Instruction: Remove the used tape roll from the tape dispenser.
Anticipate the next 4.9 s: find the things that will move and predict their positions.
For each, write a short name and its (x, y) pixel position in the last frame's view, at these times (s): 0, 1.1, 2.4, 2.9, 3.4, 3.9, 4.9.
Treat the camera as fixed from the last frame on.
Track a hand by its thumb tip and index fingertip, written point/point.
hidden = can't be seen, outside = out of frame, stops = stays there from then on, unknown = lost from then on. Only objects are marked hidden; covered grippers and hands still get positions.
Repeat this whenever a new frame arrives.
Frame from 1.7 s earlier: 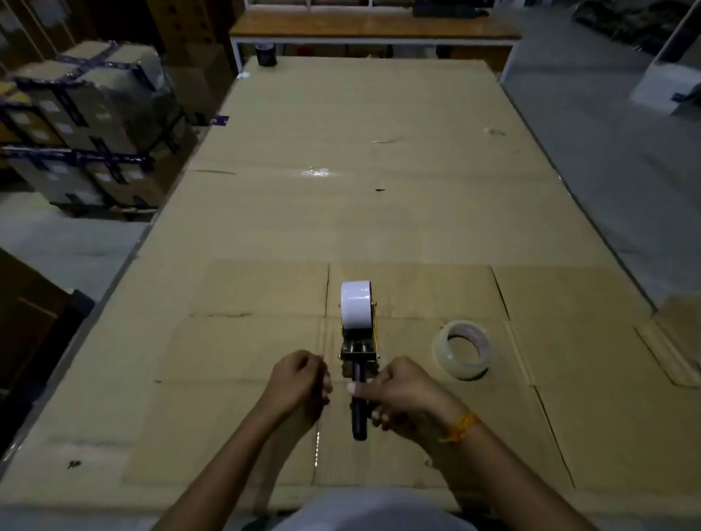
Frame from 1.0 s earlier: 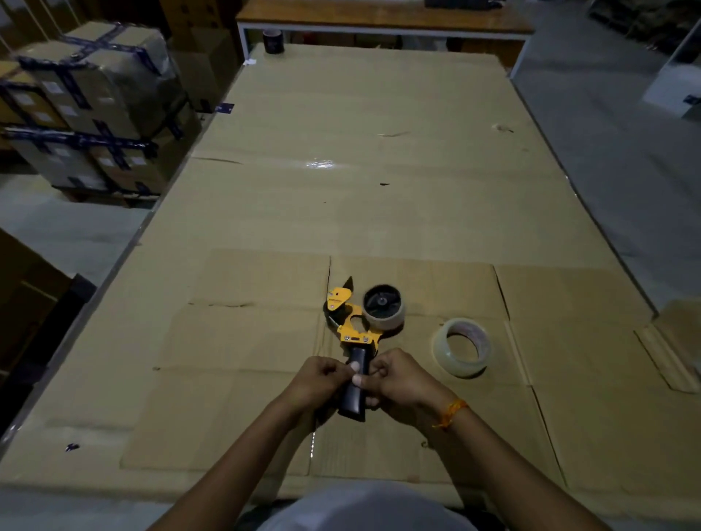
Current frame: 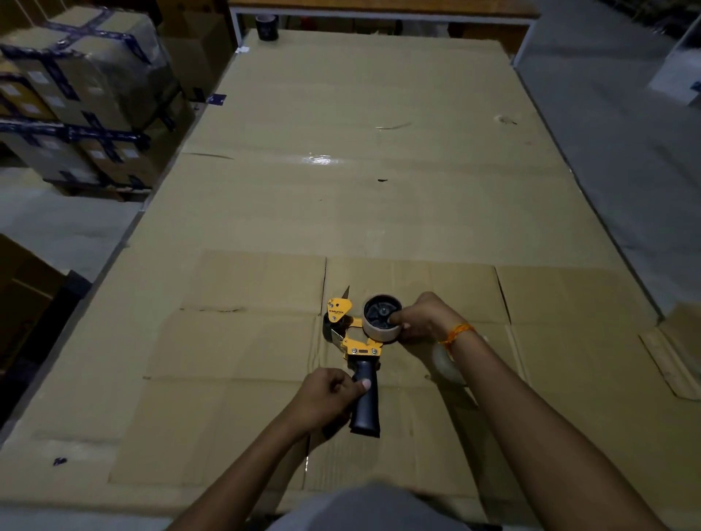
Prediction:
yellow and black tape dispenser: (360, 347) (363, 346) (358, 348) (360, 348) (359, 346) (347, 353) (337, 353)
empty white tape core: (381, 317) (375, 315) (372, 311) (372, 308) (378, 304) (361, 301) (332, 303)
left hand: (367, 380)/(350, 398) (351, 329)/(337, 348) (361, 306)/(347, 311) (362, 306)/(350, 308) (379, 333)/(376, 290) (364, 325)/(368, 283) (351, 319)/(342, 278)
right hand: (386, 327)/(403, 322) (382, 315)/(393, 314) (381, 314)/(390, 313) (379, 314)/(391, 308) (391, 328)/(391, 303) (356, 330)/(361, 289) (338, 315)/(343, 273)

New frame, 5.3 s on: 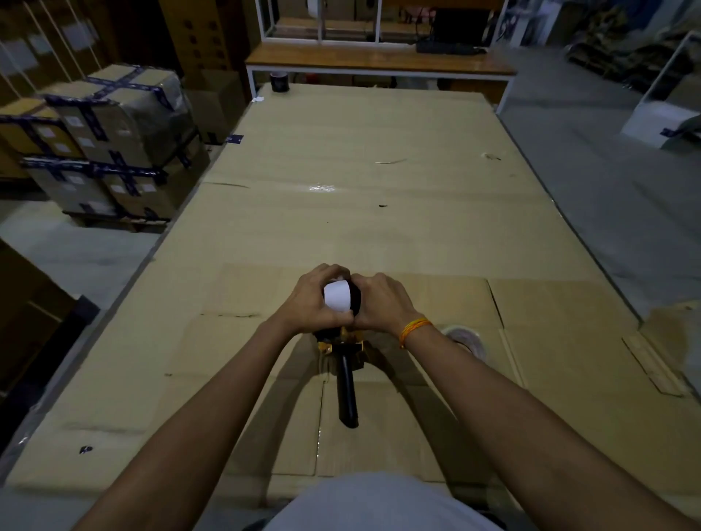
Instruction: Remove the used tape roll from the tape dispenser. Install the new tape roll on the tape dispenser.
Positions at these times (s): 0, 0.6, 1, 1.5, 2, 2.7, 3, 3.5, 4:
yellow and black tape dispenser: (343, 347) (339, 345) (353, 327) (333, 345) (340, 343) (341, 345) (336, 344) stops
empty white tape core: (337, 294) (329, 293) (284, 275) (337, 287) (386, 296) (428, 299) stops
full clear tape roll: (463, 345) (463, 345) (463, 345) (463, 345) (463, 345) (463, 345) (456, 345) (371, 299) (353, 310)
left hand: (351, 316)/(349, 279) (345, 316)/(336, 283) (305, 289)/(277, 263) (356, 302)/(338, 262) (400, 314)/(384, 267) (340, 322)/(334, 303) (314, 327)/(303, 315) (323, 349)/(307, 346) (333, 367)/(314, 358)
right hand: (342, 315)/(348, 278) (339, 315)/(346, 282) (366, 313)/(368, 278) (344, 341)/(356, 324) (379, 318)/(389, 278) (417, 316)/(450, 299) (437, 370)/(449, 335) (357, 325)/(374, 275) (351, 335)/(356, 303)

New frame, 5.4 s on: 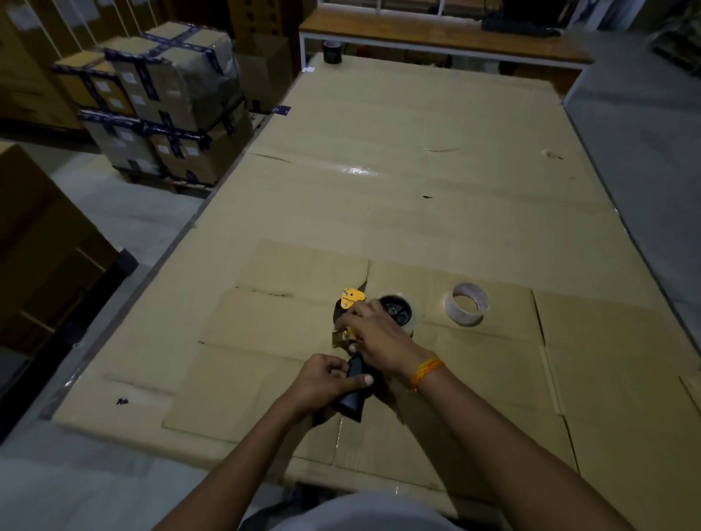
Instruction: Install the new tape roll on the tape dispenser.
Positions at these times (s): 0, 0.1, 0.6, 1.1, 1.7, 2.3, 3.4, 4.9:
yellow and black tape dispenser: (350, 342) (350, 340) (377, 348) (390, 350) (384, 349) (388, 347) (404, 349) (401, 349)
left hand: (373, 379)/(352, 388) (370, 380)/(354, 392) (347, 338)/(342, 348) (379, 335)/(362, 323) (368, 337)/(358, 338) (360, 352)/(346, 358) (321, 318)/(329, 324) (327, 342)/(329, 341)
right hand: (357, 349)/(341, 325) (355, 349)/(354, 317) (371, 381)/(388, 379) (381, 383)/(403, 387) (380, 374)/(396, 379) (394, 364)/(407, 372) (425, 370)/(424, 352) (404, 364)/(413, 329)

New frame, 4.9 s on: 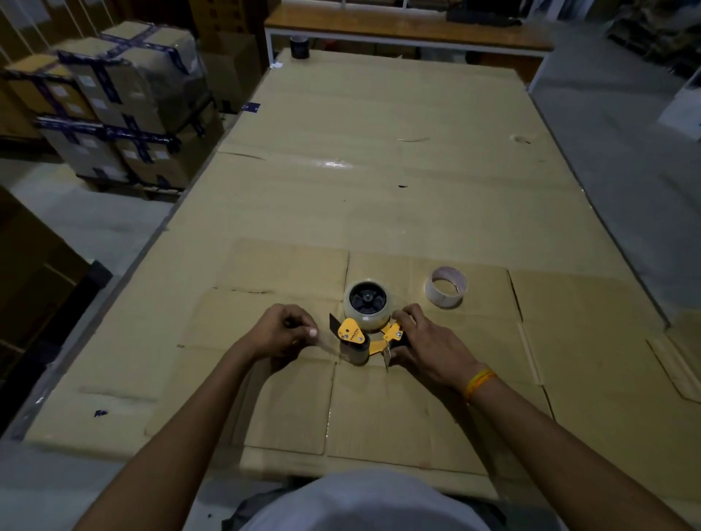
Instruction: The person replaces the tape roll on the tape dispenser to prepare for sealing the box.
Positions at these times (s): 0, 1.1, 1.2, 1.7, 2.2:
left hand: (312, 335)/(313, 334) (324, 314)/(326, 309) (323, 312)/(324, 307) (322, 302)/(324, 299) (325, 277)/(321, 283)
right hand: (389, 350)/(395, 315) (371, 346)/(392, 325) (370, 347)/(390, 324) (379, 365)/(401, 332) (371, 357)/(382, 367)

